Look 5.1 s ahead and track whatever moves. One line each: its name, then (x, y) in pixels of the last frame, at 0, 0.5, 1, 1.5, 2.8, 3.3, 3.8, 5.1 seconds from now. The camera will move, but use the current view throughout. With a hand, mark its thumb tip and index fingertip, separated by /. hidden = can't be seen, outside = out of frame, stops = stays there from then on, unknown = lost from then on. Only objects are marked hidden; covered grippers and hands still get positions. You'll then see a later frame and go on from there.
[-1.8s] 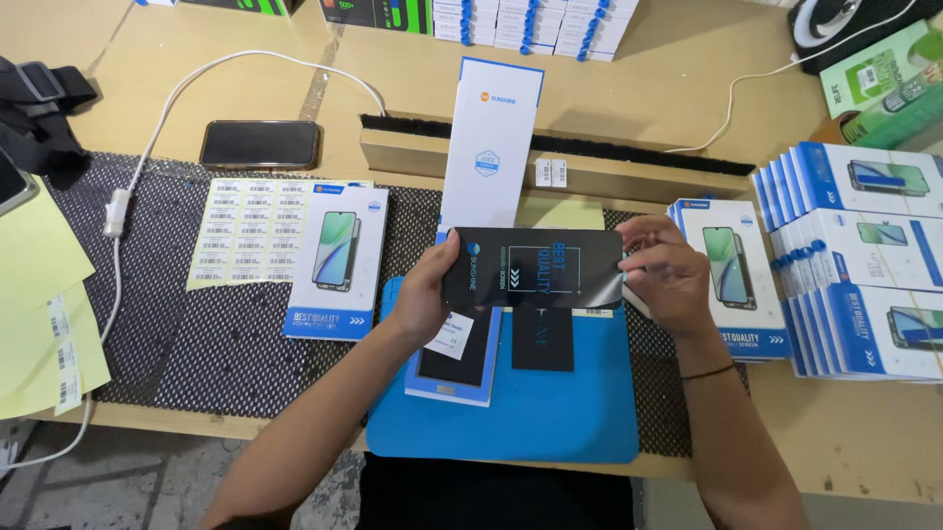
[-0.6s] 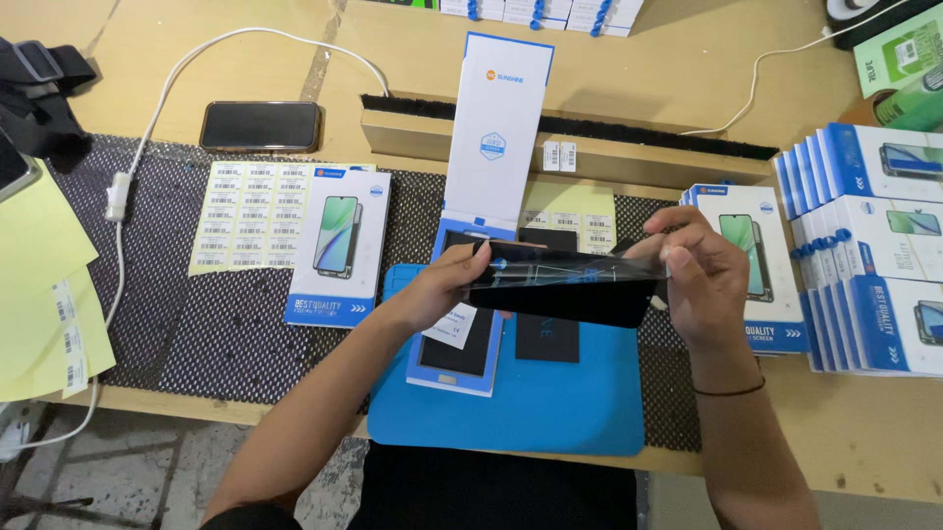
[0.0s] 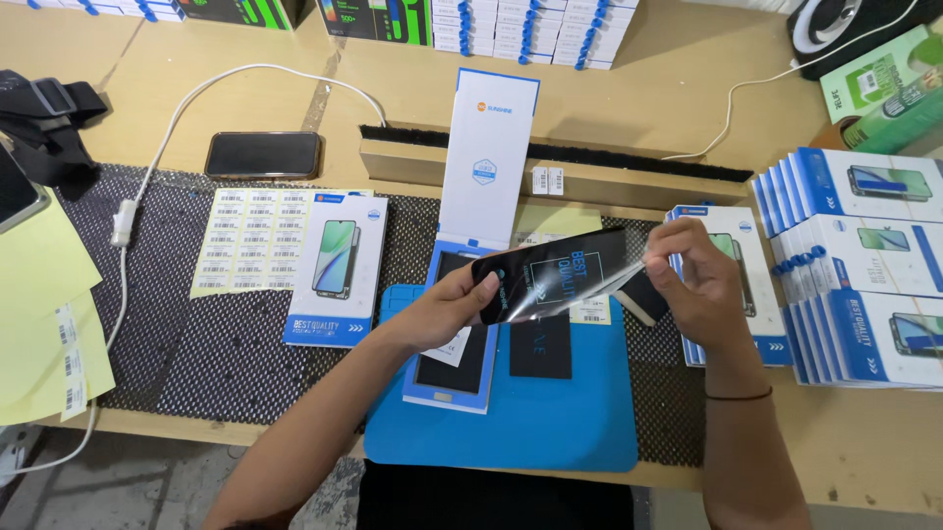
phone display panel with blue back and flex cable: (548, 274) (547, 267) (552, 248) (539, 238) (543, 263) (539, 277) (549, 297) (535, 346)
clear printed protective film: (560, 278) (556, 272) (563, 274) (574, 280) (546, 265) (543, 277) (553, 294) (535, 308)
left hand: (494, 275)/(529, 255) (504, 280)/(527, 242) (507, 278)/(518, 231) (511, 301)/(507, 216) (500, 289)/(510, 229) (493, 288)/(511, 236) (488, 284)/(505, 289) (482, 258)/(497, 296)
right hand: (649, 259)/(646, 261) (634, 266)/(641, 245) (654, 271)/(670, 257) (660, 264)/(675, 255) (635, 261)/(633, 253) (628, 267)/(620, 262) (623, 271)/(625, 272) (629, 312)/(622, 316)

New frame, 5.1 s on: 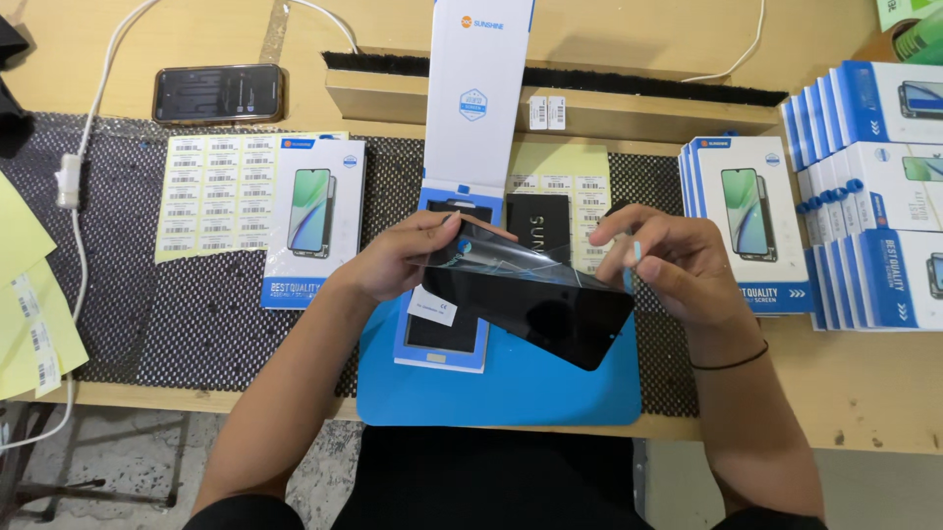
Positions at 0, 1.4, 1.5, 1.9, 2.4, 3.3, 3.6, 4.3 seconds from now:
phone display panel with blue back and flex cable: (530, 306) (529, 214) (527, 205) (542, 190) (550, 195) (539, 255) stops
clear printed protective film: (530, 262) (540, 223) (530, 206) (542, 190) (550, 195) (539, 255) stops
black squeegee with pale edge: (643, 247) (643, 247) (643, 247) hidden hidden (624, 217) (623, 218) (538, 308)
left hand: (468, 206)/(486, 251) (462, 189)/(499, 191) (460, 185)/(499, 177) (464, 199)/(498, 174) (527, 268)/(511, 223) (520, 307)/(493, 280) (542, 224)/(538, 213) (546, 188)/(543, 181)
right hand: (638, 263)/(630, 266) (646, 207)/(641, 209) (676, 178)/(669, 183) (627, 193)/(607, 158) (597, 224)/(586, 174) (624, 208)/(640, 179) (624, 233)/(645, 200) (551, 322)/(545, 322)

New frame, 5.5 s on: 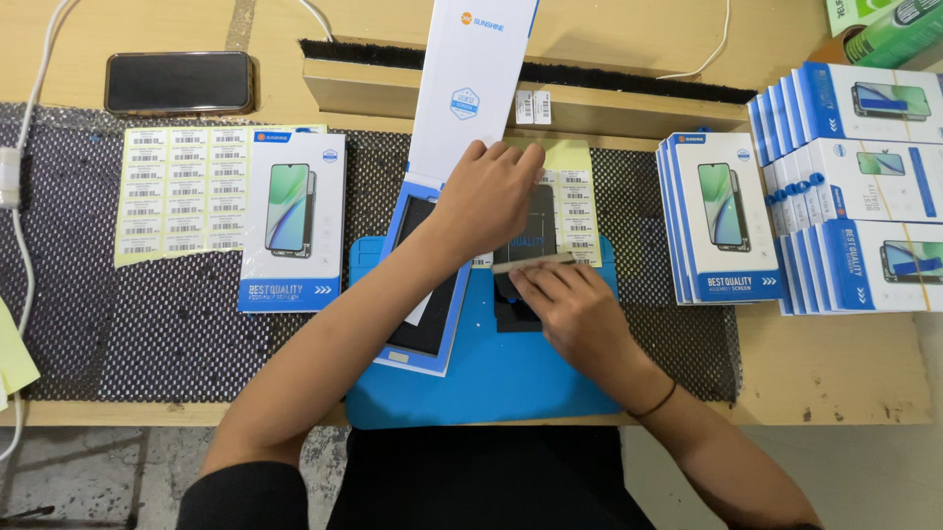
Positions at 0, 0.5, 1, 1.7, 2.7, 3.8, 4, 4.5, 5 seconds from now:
phone display panel with blue back and flex cable: (526, 250) (516, 235) (521, 235) (530, 240) (528, 238) (531, 212) (519, 226) (519, 233) (521, 236)
black squeegee with pale edge: (530, 268) (513, 206) (518, 174) (594, 223) (599, 245) (641, 237) stops
left hand: (526, 183)/(531, 174) (523, 321)/(527, 304) (519, 323)/(527, 304) (523, 280)/(513, 244) (524, 285)/(512, 243) (535, 254)/(533, 208) (536, 243)/(518, 222) (535, 244)/(516, 232) (543, 249)/(520, 227)
right hand: (538, 288)/(517, 279) (524, 219)/(515, 211) (534, 179)/(509, 169) (570, 236)/(576, 191) (589, 217)/(596, 223) (565, 235)/(552, 243) (549, 252)/(539, 267) (544, 266)/(535, 273) (548, 263)/(536, 277)

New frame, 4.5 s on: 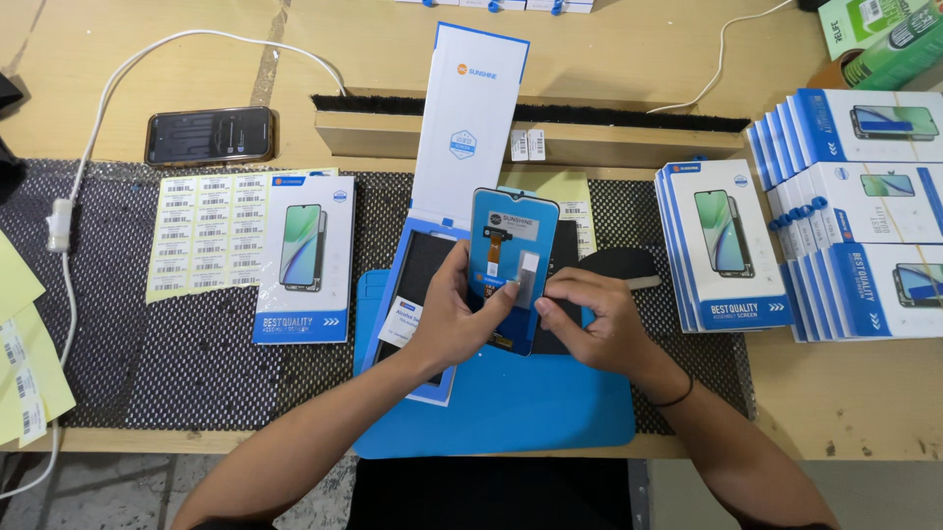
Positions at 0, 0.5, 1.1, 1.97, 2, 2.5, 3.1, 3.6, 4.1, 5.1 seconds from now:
phone display panel with blue back and flex cable: (510, 268) (511, 271) (527, 268) (541, 270) (541, 271) (530, 251) (512, 223) (545, 220) (564, 215) (569, 199)
left hand: (522, 279)/(504, 267) (529, 283)/(509, 263) (505, 283)/(504, 232) (503, 287)/(515, 237) (500, 287)/(513, 237) (490, 267)/(509, 220) (454, 248)/(464, 203) (537, 322)/(532, 272) (551, 326)/(550, 329) (644, 448)/(660, 434)
right hand: (536, 299)/(529, 306) (540, 296)/(529, 309) (537, 282)/(535, 296) (525, 280)/(537, 282) (526, 278)/(537, 282) (547, 278)/(534, 262) (535, 313)/(531, 285) (546, 284)/(540, 289) (564, 266)/(555, 275) (546, 252)/(549, 256)

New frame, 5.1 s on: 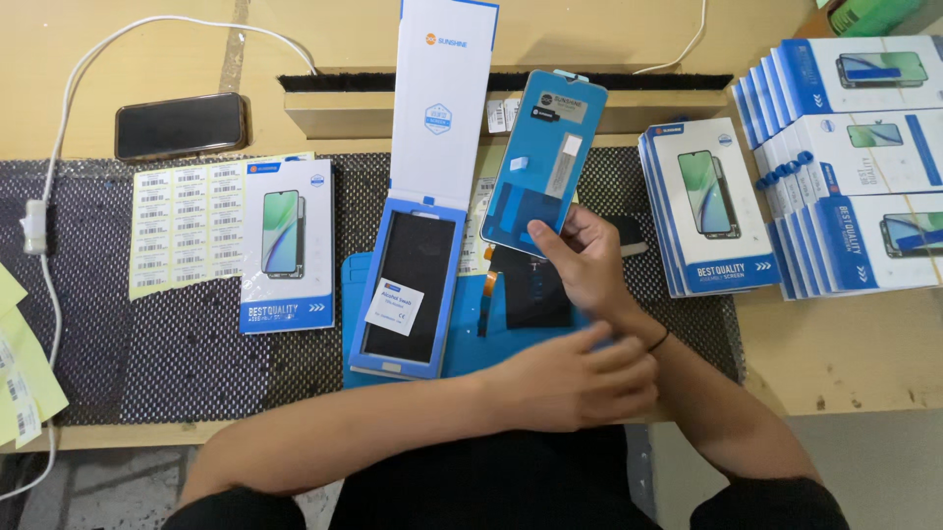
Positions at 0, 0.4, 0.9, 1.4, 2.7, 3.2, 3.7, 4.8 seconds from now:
phone display panel with blue back and flex cable: (544, 165) (530, 179) (520, 184) (563, 156) (535, 182) (527, 186) (536, 179) (613, 124)
left hand: (630, 411)/(645, 396) (702, 399)/(695, 388) (682, 407)/(710, 404) (547, 322)/(522, 326) (511, 290)/(523, 298) (535, 283)/(530, 266) (510, 284)/(530, 293) (549, 341)/(554, 335)
right hand: (522, 220)/(527, 225) (529, 236)/(521, 220) (523, 249)/(514, 230) (554, 230)/(549, 230) (533, 247)/(534, 249) (522, 248)/(520, 250) (543, 240)/(538, 250) (611, 175)/(603, 183)

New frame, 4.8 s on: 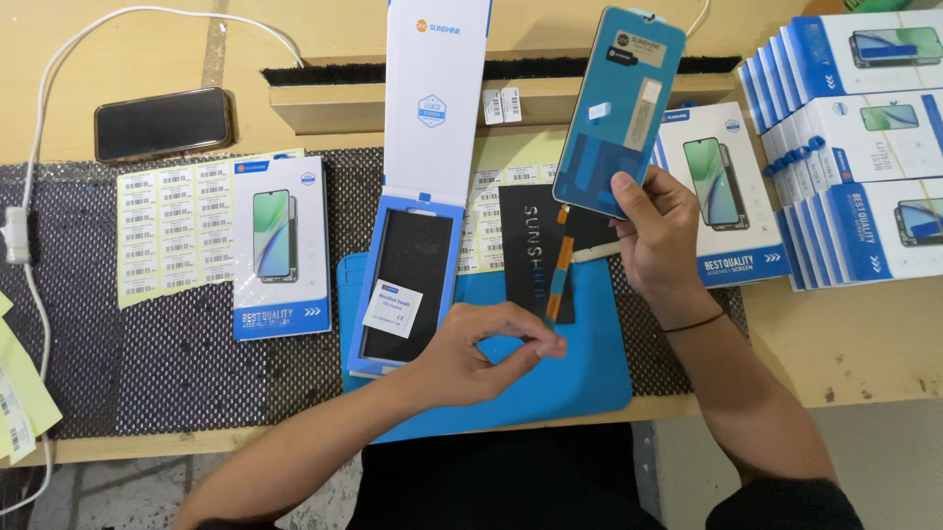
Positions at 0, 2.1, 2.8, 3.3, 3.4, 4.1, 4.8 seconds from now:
phone display panel with blue back and flex cable: (619, 113) (571, 146) (555, 162) (551, 163) (544, 169) (578, 140) (636, 100)
right hand: (617, 168)/(608, 176) (576, 201)/(565, 196) (552, 225)/(546, 226) (555, 224)/(548, 231) (551, 228)/(544, 236) (577, 211)/(572, 218) (640, 160)/(630, 175)

